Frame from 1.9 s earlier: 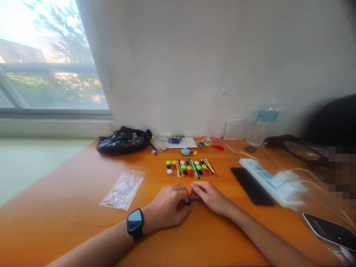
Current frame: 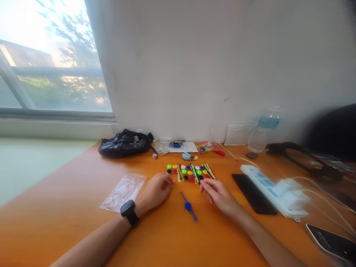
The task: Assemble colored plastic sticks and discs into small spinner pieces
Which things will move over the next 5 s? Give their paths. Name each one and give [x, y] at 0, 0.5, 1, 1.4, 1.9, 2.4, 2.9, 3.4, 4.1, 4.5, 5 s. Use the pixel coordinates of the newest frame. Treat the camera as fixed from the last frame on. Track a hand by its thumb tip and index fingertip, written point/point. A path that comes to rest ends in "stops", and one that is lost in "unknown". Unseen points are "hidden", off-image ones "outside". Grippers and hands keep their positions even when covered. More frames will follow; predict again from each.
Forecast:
blue arrow spinner: [188, 206] [188, 206] [188, 206] [188, 206] [188, 206] [189, 206] [197, 184] [167, 151] [155, 187] stops
white arrow stick: [179, 175] [179, 175] [177, 176] [177, 176] [176, 179] [174, 183] [187, 205] [196, 219] [190, 208] [180, 208] [180, 209]
white plastic disc: hidden hidden hidden hidden hidden hidden [176, 203] [176, 204] [176, 205] [169, 195] [167, 191]
left hand: [170, 183]/[172, 186] [177, 185]/[185, 182] [177, 187]/[178, 191] [179, 187]/[180, 188] [174, 184]/[174, 189] [172, 185]/[170, 192] [186, 209]/[185, 210] [195, 223]/[189, 225] [187, 212]/[188, 213] [181, 200]/[172, 201] [176, 188]/[170, 199]
right hand: [201, 181]/[203, 193] [200, 181]/[201, 194] [200, 182]/[201, 195] [200, 182]/[200, 195] [199, 183]/[200, 195] [191, 211]/[188, 208] [195, 186]/[196, 186] [168, 160]/[167, 156] [187, 199]/[188, 202] [188, 211]/[189, 208] [183, 210]/[183, 208]

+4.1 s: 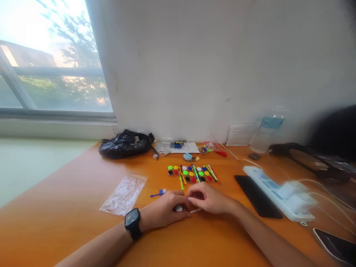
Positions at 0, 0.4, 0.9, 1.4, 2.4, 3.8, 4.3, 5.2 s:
white arrow stick: [193, 211] [183, 211] [182, 212] [180, 202] [185, 191] [184, 190] [184, 189] [183, 196]
white plastic disc: [179, 208] [171, 198] [169, 193] [173, 193] [183, 193] stops
left hand: [189, 216]/[190, 216] [183, 203]/[173, 203] [178, 190]/[172, 202] [183, 185]/[181, 193] [185, 196]/[188, 194] [183, 194]/[186, 195] [182, 193]/[185, 193] [187, 193]/[187, 189]
right hand: [189, 202]/[190, 205] [190, 214]/[192, 211] [185, 213]/[185, 211] [182, 204]/[183, 205] [183, 193]/[189, 190] [185, 186]/[186, 187] [185, 186]/[186, 187] [188, 182]/[186, 182]

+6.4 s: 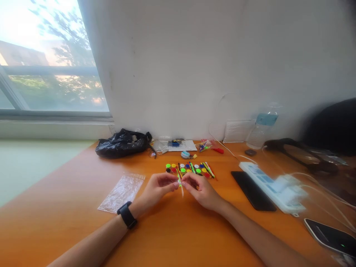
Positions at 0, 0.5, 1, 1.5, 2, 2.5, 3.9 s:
white arrow stick: [181, 185] [182, 187] [189, 187] [189, 197] [188, 189] [186, 177] [181, 181]
white plastic disc: [179, 182] [181, 185] [189, 187] [189, 187] [188, 187] [186, 179] [181, 183]
left hand: [182, 185]/[181, 182] [181, 187]/[181, 180] [160, 184]/[164, 184] [175, 183]/[175, 184] [181, 187]/[180, 187] [182, 190]/[181, 184] [186, 192]/[184, 182]
right hand: [182, 183]/[183, 186] [181, 184]/[183, 186] [189, 189]/[191, 189] [191, 198]/[196, 199] [184, 186]/[189, 184] [183, 179]/[183, 178] [181, 183]/[180, 183]

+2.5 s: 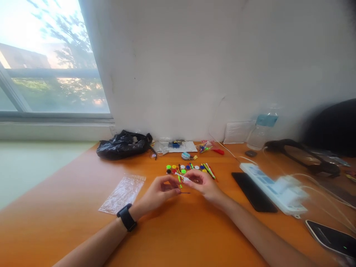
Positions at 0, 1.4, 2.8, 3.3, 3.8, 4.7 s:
blue arrow spinner: [178, 191] [179, 190] [177, 205] [177, 205] [177, 205] [175, 214]
white arrow stick: [186, 179] [181, 183] [184, 180] [185, 184] [181, 200] [182, 202]
white plastic disc: [186, 180] [182, 185] [185, 182] [186, 186] [185, 197] hidden
clear plastic bag: [122, 194] [122, 194] [122, 194] [126, 199] [132, 209] [145, 227]
left hand: [183, 191]/[182, 186] [187, 194]/[185, 184] [164, 181]/[171, 174] [138, 179]/[141, 176] [143, 174]/[147, 176] [142, 200]/[146, 191]
right hand: [184, 180]/[184, 179] [182, 184]/[181, 184] [184, 182]/[181, 181] [182, 186]/[182, 188] [186, 199]/[184, 203] [184, 205]/[187, 207]

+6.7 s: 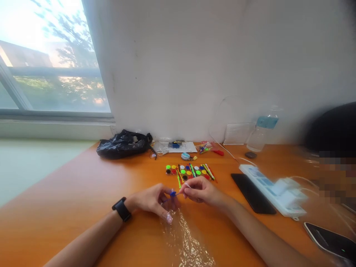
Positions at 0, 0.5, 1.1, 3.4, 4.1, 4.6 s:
blue arrow spinner: [173, 194] [180, 185] [181, 187] [180, 195] [189, 217] [182, 199]
white arrow stick: [189, 186] [192, 173] [193, 173] [188, 181] [185, 177] [183, 175]
clear plastic bag: [188, 237] [194, 225] [194, 233] hidden [196, 228] [185, 197]
left hand: [171, 227]/[178, 210] [177, 212]/[176, 203] [179, 225]/[172, 207] unknown
right hand: [185, 190]/[180, 193] [187, 176]/[187, 176] [186, 175]/[186, 174] [181, 182]/[179, 181] [182, 198]/[179, 199] [186, 175]/[188, 180]

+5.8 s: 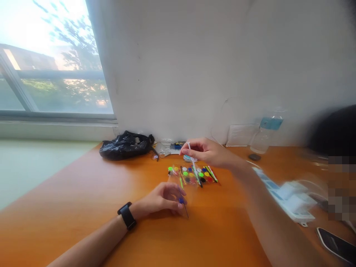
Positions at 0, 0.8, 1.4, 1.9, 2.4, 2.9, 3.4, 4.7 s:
blue arrow spinner: [182, 200] [182, 195] [181, 194] [181, 193] [172, 177] [168, 186] [133, 188] [128, 171]
white arrow stick: [192, 156] [186, 165] [187, 164] [181, 189] [175, 173] [177, 181] [142, 186] [133, 169]
white plastic disc: [194, 158] [185, 167] [186, 166] [181, 190] [177, 175] [176, 184] [139, 187] [131, 170]
clear plastic bag: [182, 191] [180, 186] [179, 185] [179, 183] [172, 167] [172, 175] [143, 183] [133, 171]
left hand: [184, 208]/[185, 198] [186, 203]/[186, 197] [185, 202]/[186, 196] [185, 200]/[186, 194] [169, 176]/[180, 173] [168, 181]/[171, 176] [141, 178]/[146, 171] [154, 183]/[166, 168]
right hand: [182, 150]/[182, 157] [184, 161]/[184, 164] [187, 157]/[185, 158] [186, 168]/[181, 162] [190, 160]/[187, 162] [184, 161]/[180, 162] [190, 164]/[189, 165] [183, 177]/[180, 177]

